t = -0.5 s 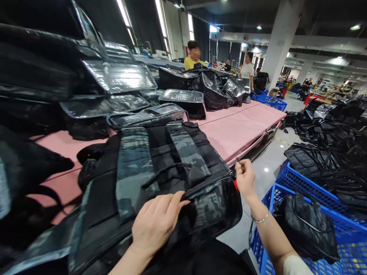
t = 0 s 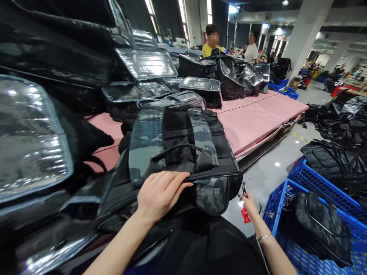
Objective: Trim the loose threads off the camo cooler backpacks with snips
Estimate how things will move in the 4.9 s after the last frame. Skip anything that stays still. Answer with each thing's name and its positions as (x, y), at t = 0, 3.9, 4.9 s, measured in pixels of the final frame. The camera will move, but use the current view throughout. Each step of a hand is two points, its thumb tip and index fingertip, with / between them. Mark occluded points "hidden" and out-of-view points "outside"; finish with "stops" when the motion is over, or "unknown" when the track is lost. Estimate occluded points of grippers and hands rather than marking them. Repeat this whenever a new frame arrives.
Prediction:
black and camo cooler backpack: (175, 164) hidden (183, 155)
thread snips with red tag: (244, 194) (252, 188) (207, 231)
right hand: (241, 193)/(244, 198) (242, 186)/(243, 180) (207, 235)/(203, 233)

